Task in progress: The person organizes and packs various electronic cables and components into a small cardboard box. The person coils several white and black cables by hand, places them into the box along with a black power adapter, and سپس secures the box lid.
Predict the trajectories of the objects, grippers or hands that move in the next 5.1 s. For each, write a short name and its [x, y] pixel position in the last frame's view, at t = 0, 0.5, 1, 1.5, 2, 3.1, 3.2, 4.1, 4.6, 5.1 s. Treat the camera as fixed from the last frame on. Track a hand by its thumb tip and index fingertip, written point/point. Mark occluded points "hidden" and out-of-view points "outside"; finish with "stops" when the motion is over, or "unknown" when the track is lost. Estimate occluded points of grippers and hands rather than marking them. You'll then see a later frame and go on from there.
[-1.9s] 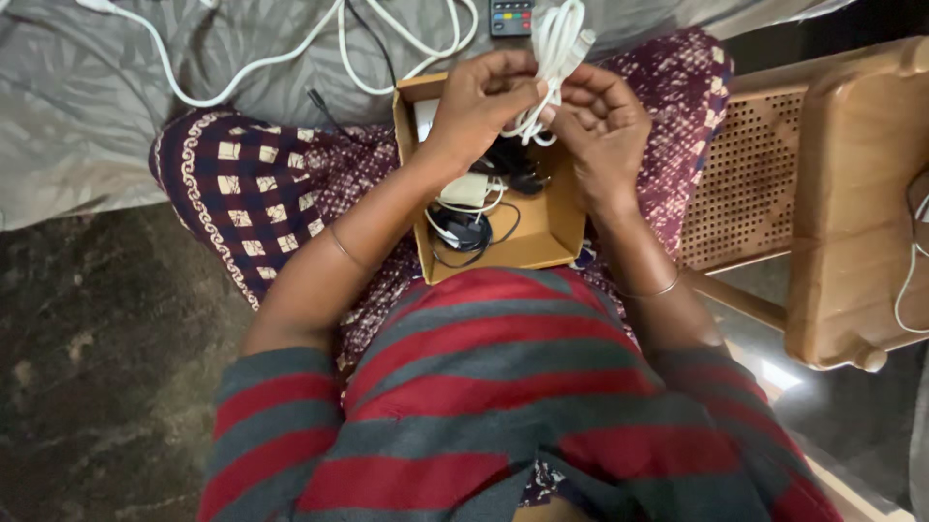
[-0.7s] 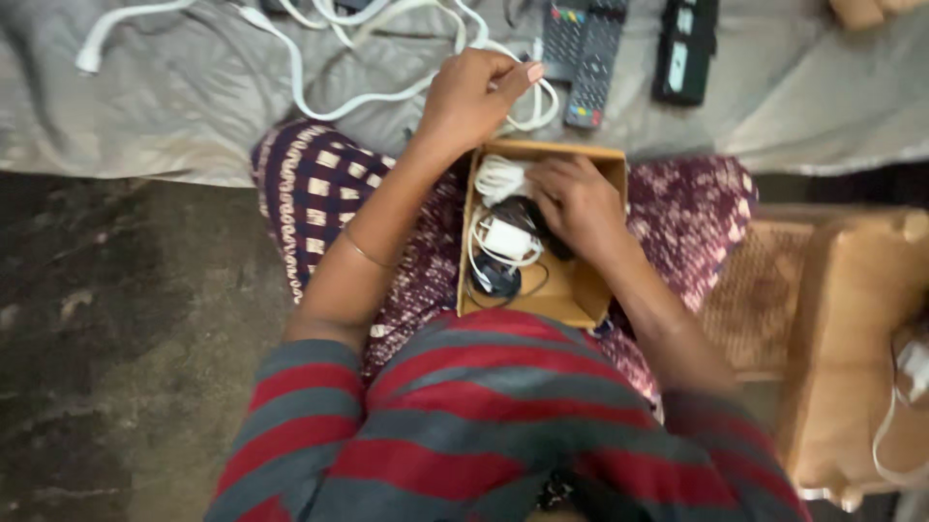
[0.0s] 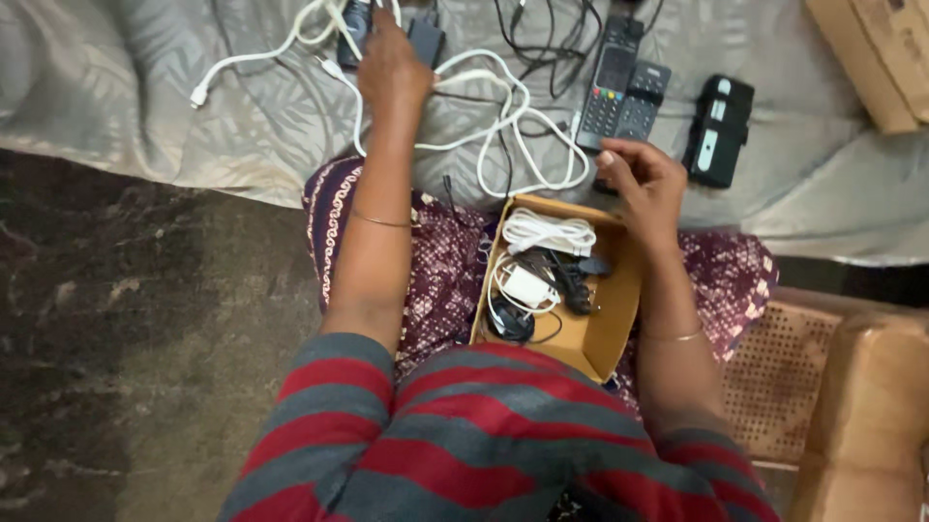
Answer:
long thick white cable: [472, 80] [570, 69] [656, 129] [699, 154] [686, 82] [666, 164] [664, 167] [643, 190] [749, 157] [764, 153]
short white USB cable: [428, 146] [428, 146] [428, 146] [428, 146] [490, 122] [407, 60] stops
left hand: [431, 74]/[381, 21] [481, 7]/[463, 1] [555, 42]/[566, 27] [607, 135]/[620, 115] [467, 29]/[453, 10] [596, 125]/[601, 92] [599, 134]/[603, 98] [648, 149]/[636, 125] [645, 167]/[648, 137] [664, 203]/[653, 185]
right hand: [606, 156]/[606, 145] [617, 149]/[615, 138] [632, 143]/[631, 130] [722, 111]/[669, 63] [801, 107]/[788, 75] [649, 158]/[719, 112] [657, 168]/[700, 115] [581, 192]/[578, 154] [718, 114]/[678, 128] [726, 146]/[669, 123]

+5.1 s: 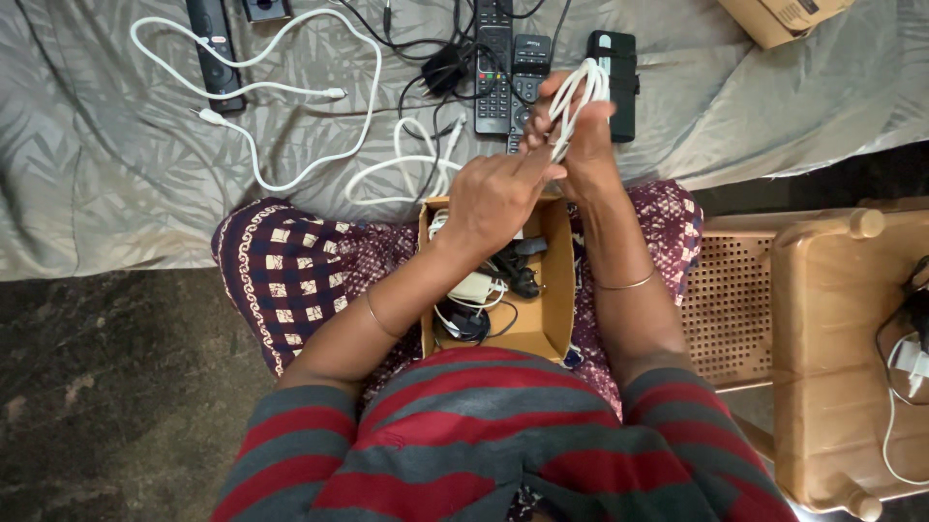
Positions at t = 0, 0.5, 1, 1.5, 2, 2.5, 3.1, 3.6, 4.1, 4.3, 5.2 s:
long thick white cable: [576, 107] [599, 118] [602, 110] [491, 167] [536, 132] [570, 121] [593, 110] [524, 157] [520, 158] [540, 156] [586, 113]
left hand: [557, 172]/[544, 156] [559, 180]/[540, 144] [449, 114]/[431, 114] [415, 58]/[395, 67] [512, 169]/[513, 142] [543, 205]/[571, 174] [491, 147]/[458, 144] [507, 160]/[491, 145] [488, 166]/[473, 146] [473, 163]/[447, 146] [550, 200]/[529, 149]
right hand: [596, 103]/[546, 94] [635, 70]/[597, 84] [612, 72]/[574, 104] [474, 191]/[494, 183] [519, 148]/[508, 139] [570, 106]/[538, 118] [607, 69]/[569, 111] [503, 157]/[492, 153] [498, 181]/[488, 188] [522, 183]/[516, 188] [587, 73]/[567, 92]

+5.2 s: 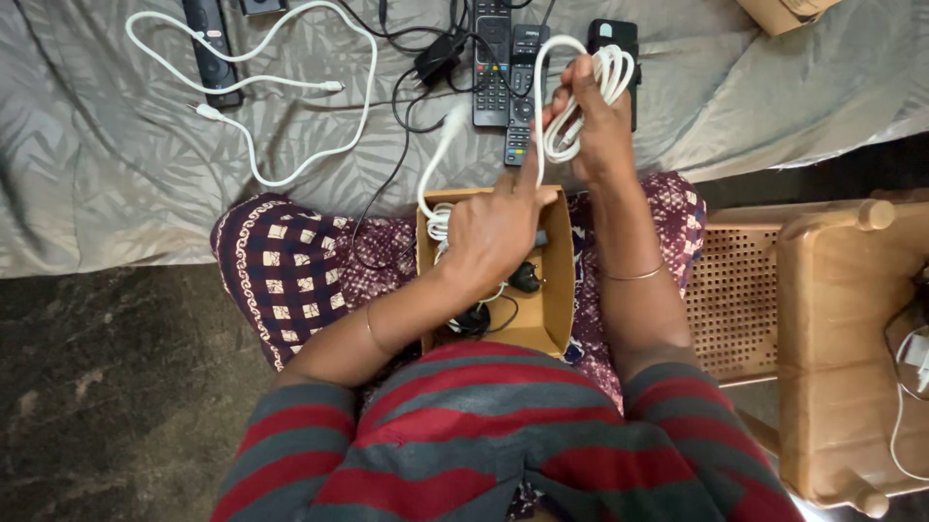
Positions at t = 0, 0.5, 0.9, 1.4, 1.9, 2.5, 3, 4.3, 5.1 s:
long thick white cable: [584, 101] [550, 102] [581, 104] [606, 108] [649, 95] [538, 126] [493, 162] [541, 123] [529, 120]
left hand: [547, 192]/[525, 140] [518, 187]/[521, 131] [518, 188]/[531, 138] [510, 174]/[514, 159] [459, 162]/[464, 161] [428, 97]/[436, 45] [482, 94]/[479, 36] [540, 163]/[474, 82] [527, 163]/[512, 121]
right hand: [584, 59]/[565, 79] [545, 100]/[524, 80] [587, 78]/[571, 65] [664, 47]/[628, 58] [714, 35]/[680, 59] [515, 100]/[499, 106] [463, 171]/[463, 165] [549, 95]/[528, 108] [551, 100]/[511, 76]

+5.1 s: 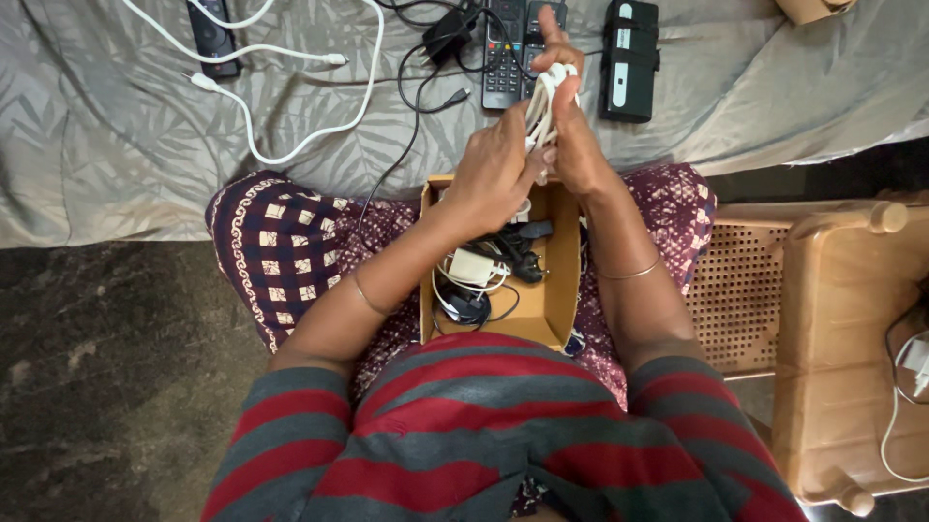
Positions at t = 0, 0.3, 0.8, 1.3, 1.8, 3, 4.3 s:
long thick white cable: [547, 107] [537, 96] [514, 118] [524, 128] [525, 107] outside [678, 206]
left hand: [542, 152]/[528, 108] [530, 132]/[524, 100] [518, 136]/[537, 119] [517, 140]/[524, 138] [515, 129]/[520, 108] outside [656, 228]/[644, 199]
right hand: [574, 87]/[532, 60] [586, 85]/[534, 20] [521, 135]/[497, 113] [529, 140]/[497, 123] [516, 124]/[497, 111] outside [662, 251]/[675, 241]

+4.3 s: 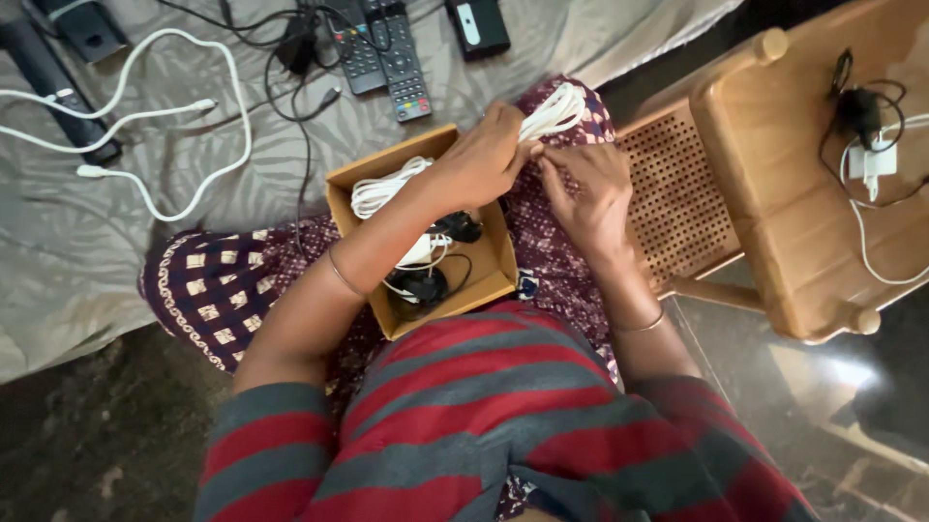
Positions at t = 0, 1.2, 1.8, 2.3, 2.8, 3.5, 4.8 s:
long thick white cable: [549, 116] [554, 177] [516, 193] [525, 188] [554, 178] [533, 183] [534, 171]
left hand: [536, 145]/[518, 124] [541, 203]/[537, 179] [509, 170]/[512, 172] [505, 158]/[512, 154] [526, 177]/[530, 175] [528, 196]/[532, 187] [524, 177]/[527, 171]
right hand: [544, 164]/[549, 150] [571, 203]/[557, 187] [545, 201]/[537, 184] [551, 206]/[543, 193] [558, 201]/[546, 181] [561, 157]/[559, 162] [530, 194]/[540, 188]

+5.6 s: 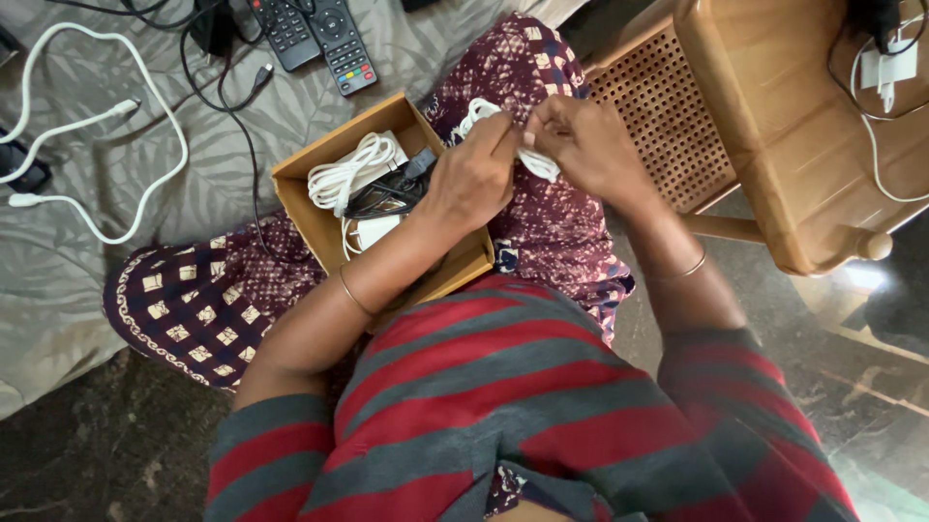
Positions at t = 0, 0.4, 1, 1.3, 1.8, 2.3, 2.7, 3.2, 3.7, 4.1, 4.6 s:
long thick white cable: [511, 141] [522, 172] [542, 131] [543, 132] [563, 140] [561, 147] [574, 138] [567, 158] [554, 147] [560, 154] [562, 146]
left hand: [505, 155]/[515, 134] [503, 160]/[510, 150] [547, 148]/[545, 137] [544, 144]/[545, 131] [560, 156]/[552, 140] [545, 166]/[535, 148] [555, 164]/[541, 145] [541, 166]/[534, 147] [536, 157]/[527, 140] [535, 162]/[526, 146] [539, 166]/[539, 149]
right hand: [530, 135]/[533, 137] [520, 152]/[523, 154] [569, 147]/[568, 130] [558, 160]/[561, 129] [573, 165]/[546, 138] [561, 173]/[548, 133] [548, 183]/[549, 137] [537, 150]/[556, 137] [590, 140]/[579, 100] [535, 174]/[546, 150] [560, 173]/[575, 182]

